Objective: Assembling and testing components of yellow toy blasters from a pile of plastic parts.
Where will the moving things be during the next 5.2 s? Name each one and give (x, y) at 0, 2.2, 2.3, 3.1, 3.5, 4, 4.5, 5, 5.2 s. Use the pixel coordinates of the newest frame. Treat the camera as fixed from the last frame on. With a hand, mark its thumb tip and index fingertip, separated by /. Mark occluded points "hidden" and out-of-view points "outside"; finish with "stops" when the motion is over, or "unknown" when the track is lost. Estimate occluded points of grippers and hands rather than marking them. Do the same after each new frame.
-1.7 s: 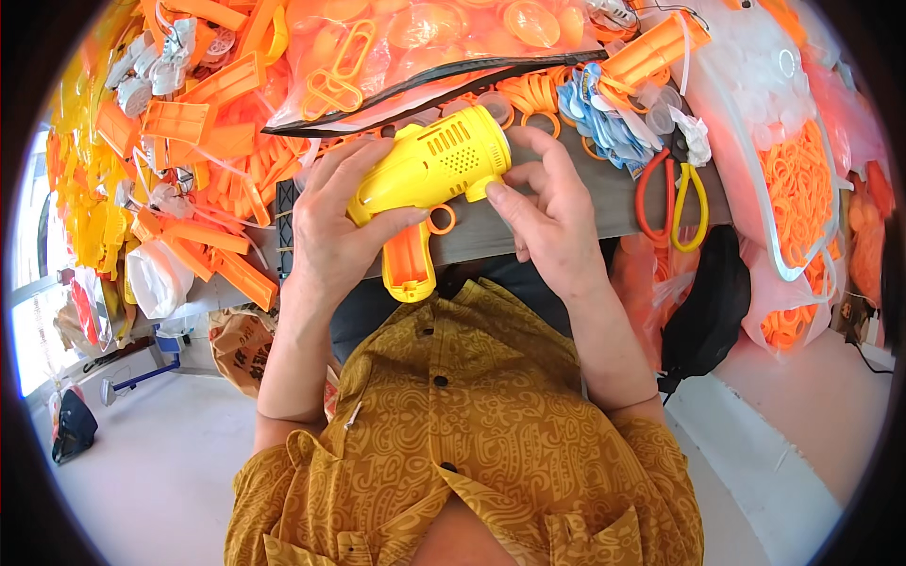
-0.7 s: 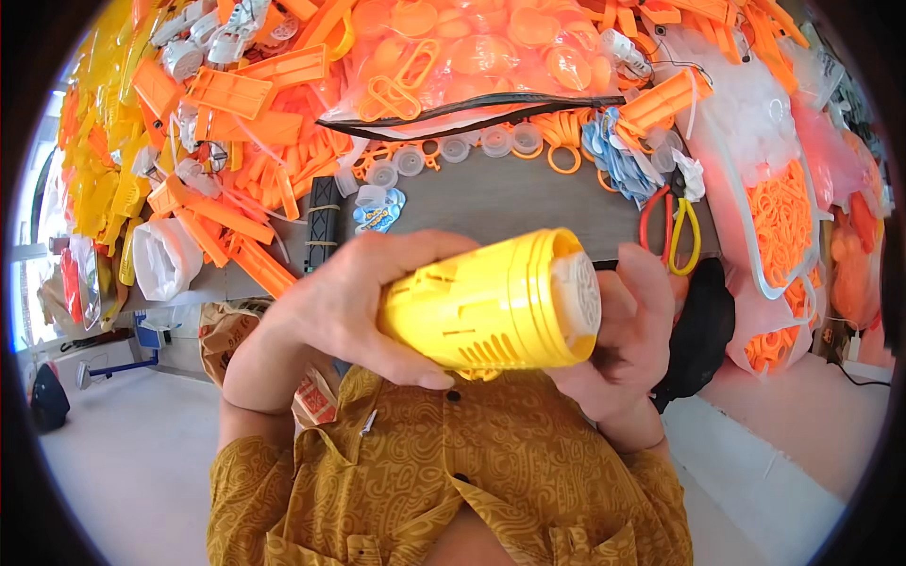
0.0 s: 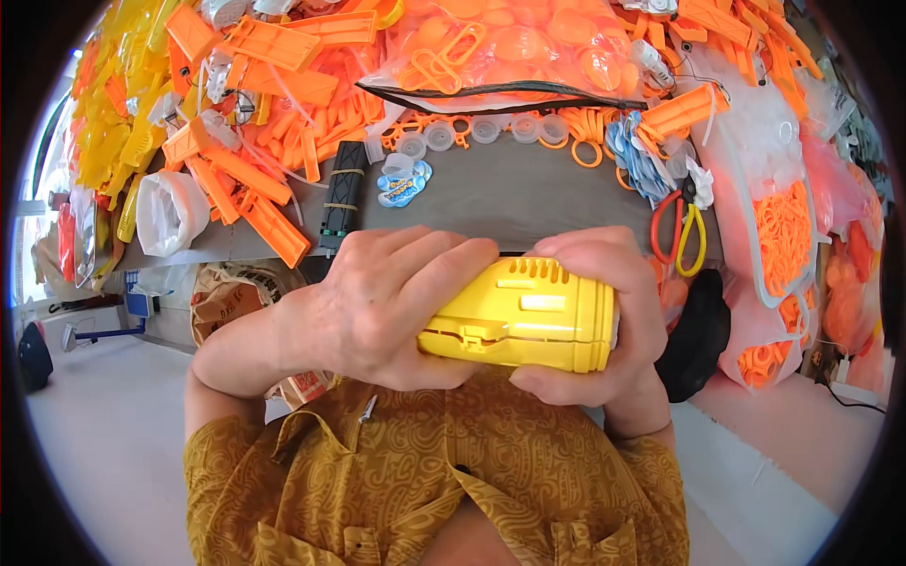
yellow toy blaster: (512, 314) (492, 361) (493, 358) (492, 308) (470, 286) (462, 274) (325, 213) (364, 226) (358, 225)
left hand: (460, 332)/(487, 245) (435, 350)/(452, 317) (435, 346)/(452, 314) (446, 327)/(471, 272) (437, 324)/(477, 223) (447, 319)/(475, 204) (326, 283)/(355, 162) (353, 290)/(379, 179) (345, 286)/(379, 182)
right hand: (510, 365)/(564, 253) (549, 357)/(564, 346) (550, 356)/(563, 344) (559, 342)/(560, 331) (522, 373)/(540, 240) (463, 316)/(467, 211) (476, 322)/(492, 183) (441, 245)/(442, 236) (431, 249)/(434, 244)

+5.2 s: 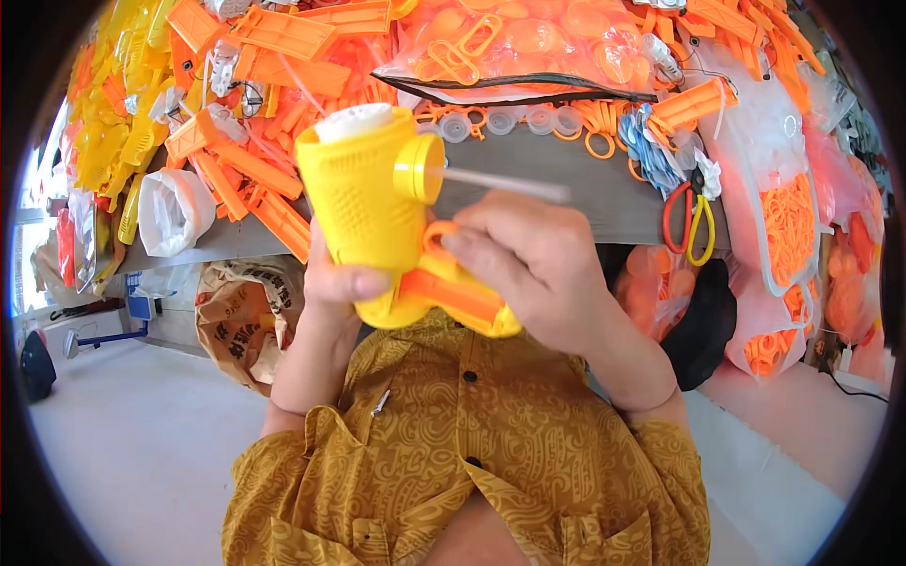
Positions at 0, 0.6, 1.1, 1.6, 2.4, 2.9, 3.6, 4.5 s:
yellow toy blaster: (379, 219) (340, 231) (337, 250) (327, 250) (323, 227) (331, 228) (380, 234) (440, 326)
left hand: (369, 282)/(396, 176) (345, 323)/(378, 180) (309, 347)/(367, 184) (365, 341)/(350, 173) (374, 300)/(331, 168) (382, 298)/(329, 167) (380, 330)/(387, 179) (414, 396)/(479, 289)
right hand: (457, 242)/(458, 237) (497, 316)/(475, 217) (462, 387)/(476, 271) (453, 341)/(492, 254) (459, 232)/(452, 215) (448, 223)/(446, 205) (471, 269)/(461, 237) (504, 371)/(489, 346)

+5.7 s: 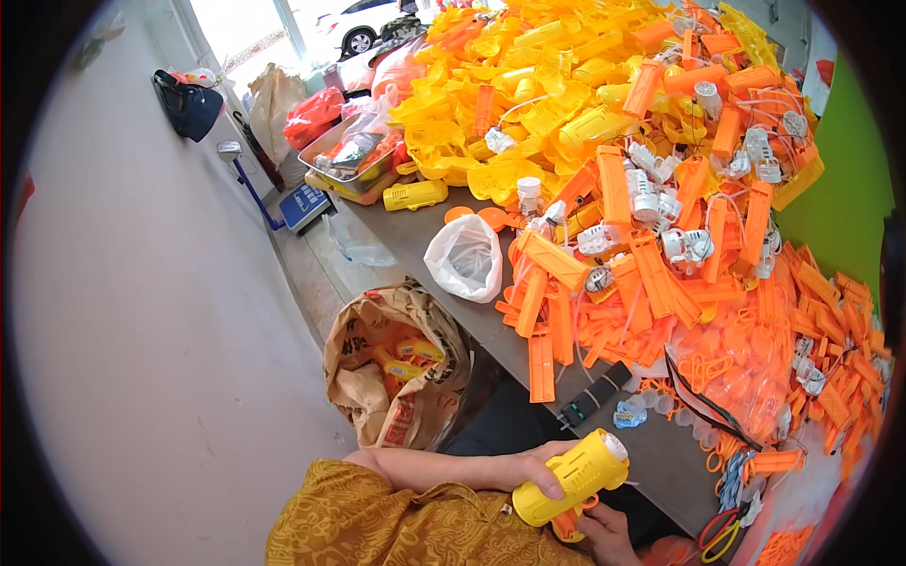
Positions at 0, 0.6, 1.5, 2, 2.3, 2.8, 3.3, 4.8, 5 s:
yellow toy blaster: (573, 478) (597, 437) (529, 455) (557, 437) (570, 440) (567, 441) (572, 447) (601, 456) (598, 470)
orange plastic ring: (715, 461) (715, 461) (715, 461) (715, 461) (715, 461) (715, 461) (715, 461) (693, 478) (688, 471)
left hand: (556, 496)/(611, 461) (576, 462)/(623, 410) (531, 433)/(561, 417) (507, 415)/(588, 364) (494, 455)/(584, 361) (514, 445)/(590, 382) (555, 445)/(593, 380) (602, 444)/(620, 399) (599, 464)/(622, 420)
right hand: (578, 520)/(573, 516) (646, 496)/(615, 471) (533, 562)/(584, 478) (569, 533)/(609, 479) (561, 520)/(617, 480) (569, 523)/(614, 474) (622, 503)/(614, 471) (681, 492)/(692, 481) (674, 482)/(702, 454)

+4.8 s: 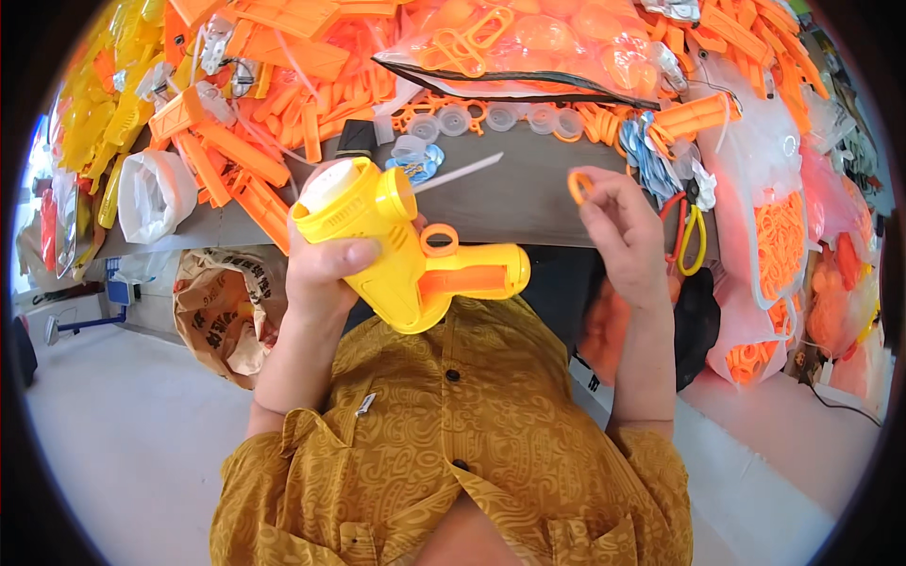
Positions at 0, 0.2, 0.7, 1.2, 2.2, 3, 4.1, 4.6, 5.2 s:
yellow toy blaster: (394, 255) (411, 273) (419, 278) (421, 279) (426, 283) (409, 268) (411, 265) (394, 240) (395, 251)
orange plastic ring: (580, 187) (557, 185) (492, 251) (471, 251) (475, 263) (429, 215) (425, 210) (389, 168) (393, 181)
orange domed end cap: hidden hidden hidden hidden hidden hidden (528, 75) (567, 251) (530, 256)
left hand: (360, 248)/(369, 165) (390, 272)/(397, 185) (442, 295)/(429, 215) (450, 304)/(428, 217) (445, 322)/(430, 215) (387, 258)/(397, 179) (397, 257)/(403, 175) (346, 217)/(373, 150) (349, 231)/(376, 158)
right hand: (583, 212)/(585, 190) (556, 206)/(565, 150) (498, 274)/(458, 163) (473, 284)/(466, 195) (478, 284)/(501, 244) (599, 115)/(597, 102) (548, 83)/(545, 85) (594, 252)/(563, 223) (553, 257)/(513, 234)

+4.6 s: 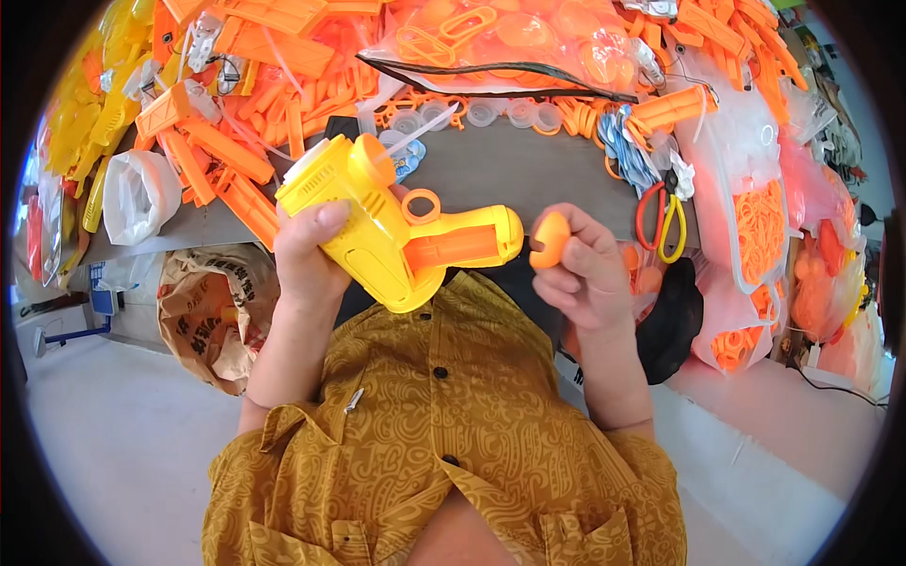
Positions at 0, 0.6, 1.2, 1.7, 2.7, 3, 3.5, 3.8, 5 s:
yellow toy blaster: (379, 233) (381, 244) (376, 257) (347, 278) (323, 269) (361, 261) (366, 243) (365, 243) (357, 262)
orange plastic ring: (375, 160) (378, 172) (386, 197) (331, 252) (339, 273) (386, 250) (388, 207) (382, 206) (375, 229)
orange domed end cap: (549, 241) (514, 247) (509, 288) (502, 287) hidden hidden hidden hidden hidden
left hand: (333, 210)/(358, 146) (336, 224)/(360, 153) (338, 247)/(373, 168) (312, 356)/(299, 177) (331, 369)/(282, 195) (348, 339)/(330, 191) (353, 296)/(331, 162) (344, 294)/(331, 164) (341, 304)/(334, 191)
right hand: (576, 241)/(545, 214) (536, 246)/(496, 226) (528, 288)/(489, 269) (503, 320)/(483, 246) (462, 276)/(460, 234) (467, 271)/(476, 238) (472, 249)/(471, 224) (459, 254)/(460, 225) (437, 282)/(440, 250)

